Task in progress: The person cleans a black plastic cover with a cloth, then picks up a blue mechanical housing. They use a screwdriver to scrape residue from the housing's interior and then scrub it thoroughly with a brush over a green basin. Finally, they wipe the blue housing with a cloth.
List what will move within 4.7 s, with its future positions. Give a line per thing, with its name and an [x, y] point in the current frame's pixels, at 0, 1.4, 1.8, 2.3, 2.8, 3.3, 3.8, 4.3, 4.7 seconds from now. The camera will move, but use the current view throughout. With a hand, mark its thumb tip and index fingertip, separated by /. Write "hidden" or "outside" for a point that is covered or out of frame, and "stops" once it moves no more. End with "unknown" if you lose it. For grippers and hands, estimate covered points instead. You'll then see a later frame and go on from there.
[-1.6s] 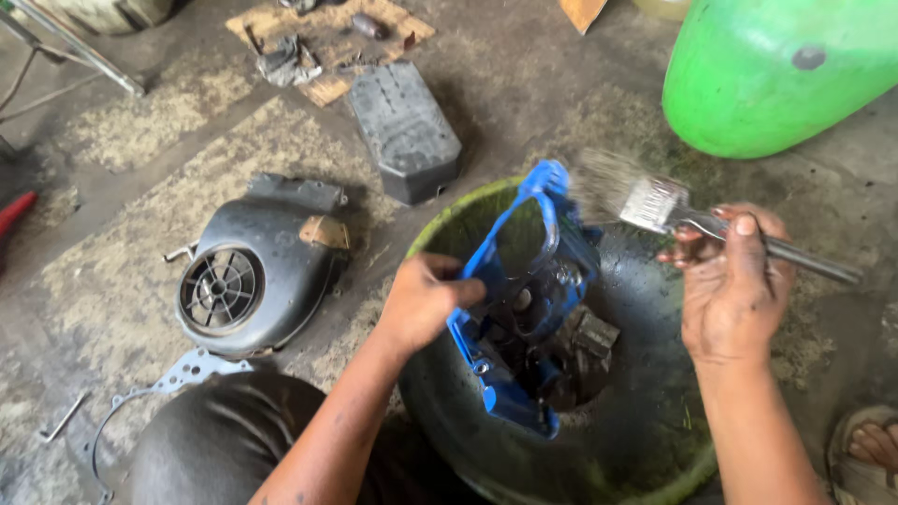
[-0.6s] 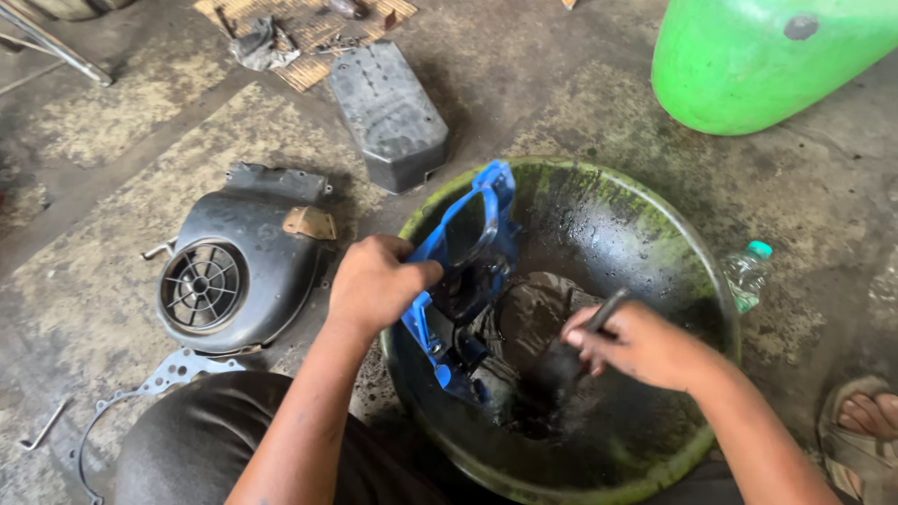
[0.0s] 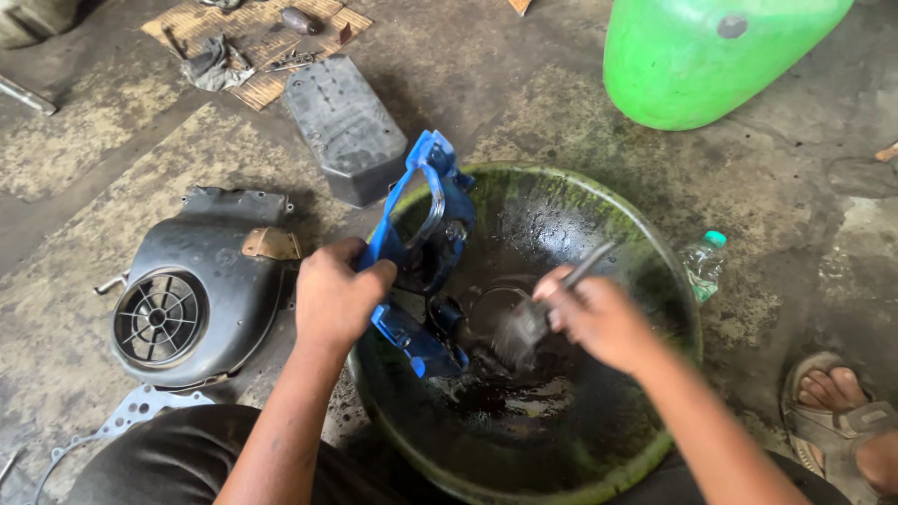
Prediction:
blue plastic housing: [425, 260] [475, 297] [479, 224] [464, 237] [447, 231] [456, 234] [455, 215] [456, 259] [469, 258]
paintbrush with gray handle: [547, 306] [566, 263] [551, 270] [535, 304] [561, 287] [527, 312] [576, 295] [582, 311] [584, 274]
left hand: [387, 268]/[372, 268] [426, 292]/[426, 280] [424, 259]/[422, 254] [415, 231]/[407, 271] [402, 222]/[407, 254] [402, 229]/[404, 259] [394, 226]/[385, 253] [406, 237]/[394, 274] [418, 243]/[400, 279]
right hand: [546, 290]/[540, 304] [586, 268]/[572, 258] [577, 266]/[552, 269] [573, 284]/[543, 296] [597, 265]/[569, 274] [566, 299]/[546, 300] [603, 271]/[584, 281] [591, 315]/[588, 300] [601, 284]/[598, 262]

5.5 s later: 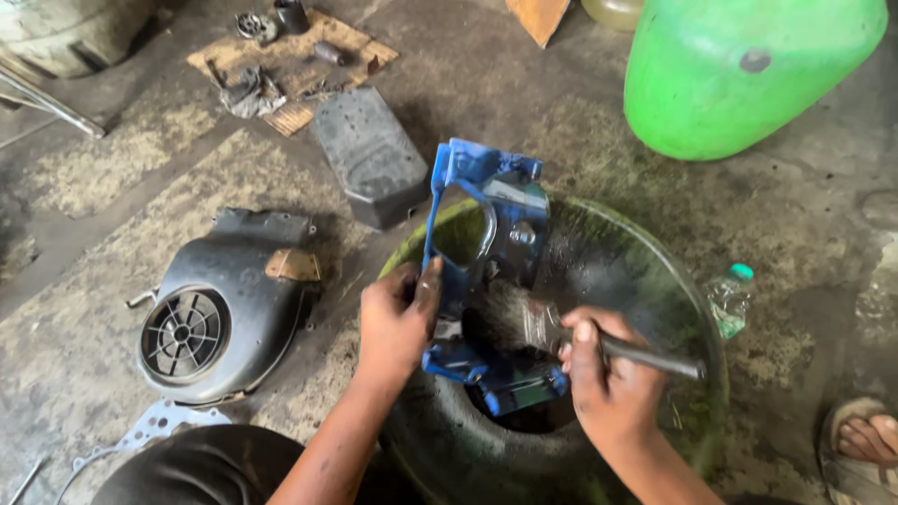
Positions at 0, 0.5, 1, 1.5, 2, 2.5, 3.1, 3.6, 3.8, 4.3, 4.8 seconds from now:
blue plastic housing: [491, 274] [490, 268] [486, 263] [480, 265] [473, 258] [454, 228] [488, 245] [515, 263] [500, 257] [506, 281] [509, 290]
paintbrush with gray handle: [568, 337] [652, 289] [574, 291] [638, 260] [548, 386] [545, 396] [514, 364] [527, 376] [533, 379] [709, 267] [699, 276]
left hand: [441, 261]/[431, 303] [438, 260]/[434, 294] [462, 289]/[455, 298] [434, 266]/[428, 278] [428, 265]/[413, 273] [421, 262]/[395, 264] [441, 294]/[438, 273] [472, 298]/[477, 278] [466, 298]/[469, 278] [498, 327]/[497, 301] [493, 338]/[503, 315]
right hand: [587, 314]/[575, 308] [678, 276]/[661, 273] [586, 280]/[566, 281] [647, 252]/[632, 252] [526, 396]/[528, 385] [528, 403]/[524, 388] [530, 360]/[503, 336] [514, 376]/[506, 361] [532, 386]/[522, 372] [738, 254]/[727, 261] [713, 257]/[709, 265]

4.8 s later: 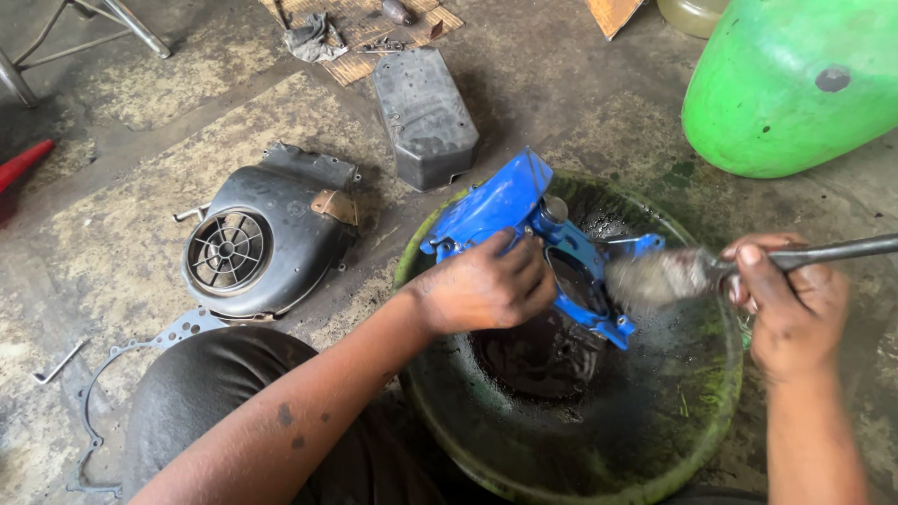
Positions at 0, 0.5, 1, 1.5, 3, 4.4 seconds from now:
blue plastic housing: [544, 245] [534, 249] [541, 276] [558, 291] [545, 243] [557, 276]
paintbrush with gray handle: [730, 267] [732, 257] [660, 269] [678, 255] [692, 283] [677, 274]
left hand: [519, 289]/[535, 268] [511, 292]/[524, 267] [508, 313]/[524, 292] [518, 322]/[534, 299] [518, 279]/[523, 258] [518, 308]/[522, 180]
right hand: [749, 250]/[742, 258] [745, 246]/[734, 256] [668, 262]/[656, 262] [678, 245]/[665, 253] [721, 272]/[695, 281] [644, 262]/[651, 270]

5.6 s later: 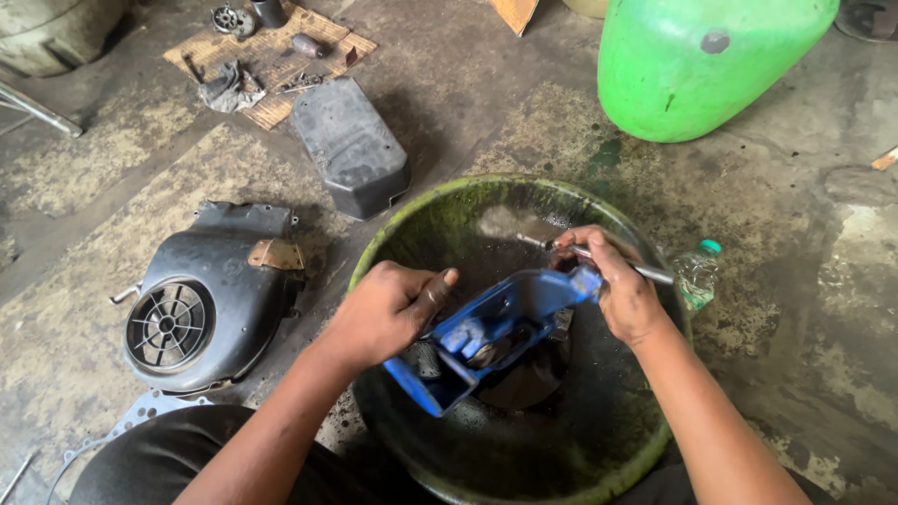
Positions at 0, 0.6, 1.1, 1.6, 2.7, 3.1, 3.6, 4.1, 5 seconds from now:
blue plastic housing: [491, 330] [430, 235] [459, 248] [475, 269] [467, 254] [464, 239] [467, 225] [477, 184] [483, 200]
paintbrush with gray handle: [572, 250] [509, 355] [569, 307] [589, 297] [567, 303] [572, 272] [599, 259] [554, 328] [542, 328]
left hand: [454, 276]/[415, 312] [356, 205]/[343, 242] [432, 218]/[411, 240] [469, 239]/[442, 259] [467, 256]/[457, 260] [456, 221]/[438, 233] [430, 202]/[412, 234] [461, 218]/[442, 240] [441, 213]/[420, 245]
right hand: [593, 240]/[569, 247] [512, 360]/[503, 355] [579, 326]/[559, 307] [599, 319]/[583, 313] [559, 320]/[552, 308] [578, 282]/[573, 271] [601, 271]/[597, 260] [531, 322]/[530, 304] [507, 323]/[502, 323]

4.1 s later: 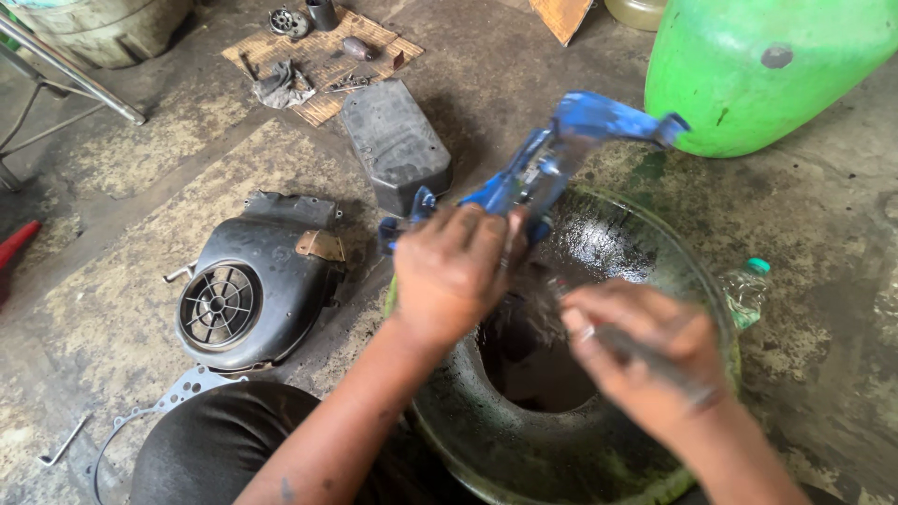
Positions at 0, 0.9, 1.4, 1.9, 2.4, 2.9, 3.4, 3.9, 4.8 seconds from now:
blue plastic housing: [530, 180] [534, 196] [542, 247] [527, 197] [460, 156] [475, 191] [486, 226] [464, 194] [499, 186]
paintbrush with gray handle: [596, 325] [584, 325] [581, 336] [559, 334] [689, 284] [547, 367] [602, 293] [582, 326] [668, 284]
left hand: [512, 211]/[491, 232] [491, 206]/[470, 236] [506, 224]/[481, 252] [497, 214]/[476, 237] [378, 153]/[398, 195] [439, 174]/[443, 195] [460, 199]/[461, 214] [422, 178]/[433, 195] [456, 216]/[445, 241]
right hand: [572, 318]/[573, 301] [549, 318]/[544, 318] [565, 355]/[563, 351] [530, 334]/[529, 321] [698, 300]/[677, 298] [546, 385]/[545, 378] [601, 320]/[599, 319] [590, 357]/[585, 348] [675, 290]/[654, 293]

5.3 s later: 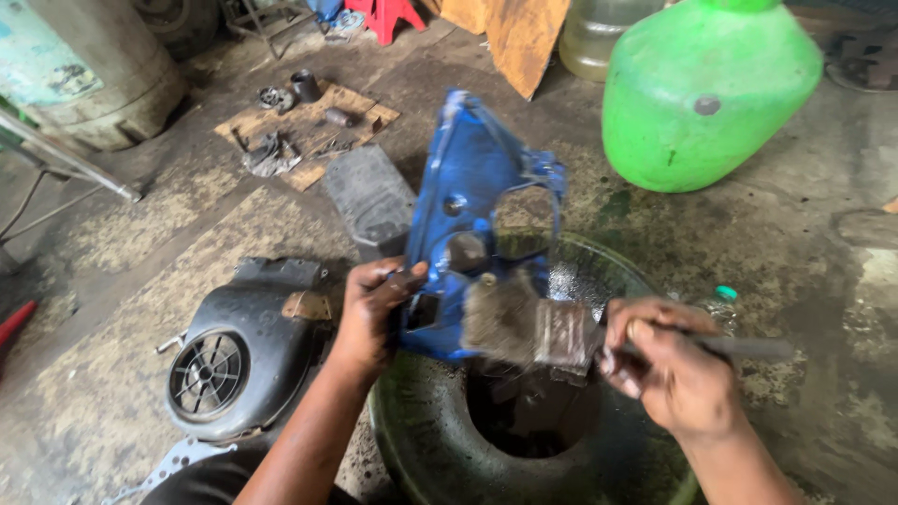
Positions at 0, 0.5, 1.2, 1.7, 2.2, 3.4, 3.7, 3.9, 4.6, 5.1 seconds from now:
blue plastic housing: [474, 231] [457, 244] [408, 236] [419, 237] [420, 242] [411, 230] [414, 237] [412, 233] [409, 229] [421, 223]
paintbrush with gray handle: [603, 337] [611, 311] [601, 313] [577, 357] [578, 323] [546, 375] [535, 362] [509, 384] [619, 322] [513, 422]
left hand: [422, 266]/[420, 287] [417, 272]/[415, 292] [355, 247]/[380, 240] [369, 245]/[397, 238] [380, 253]/[392, 259] [365, 240]/[383, 232] [363, 244]/[388, 235] [361, 246]/[388, 237] [364, 243]/[387, 236] [374, 241]/[383, 249]
right hand: [651, 327]/[624, 335] [644, 309]/[626, 313] [605, 317]/[590, 318] [586, 344]/[578, 350] [583, 321]/[573, 330] [546, 367]/[540, 369] [541, 382]/[535, 386] [524, 395]/[519, 396] [600, 315]/[600, 302] [513, 435]/[518, 429]

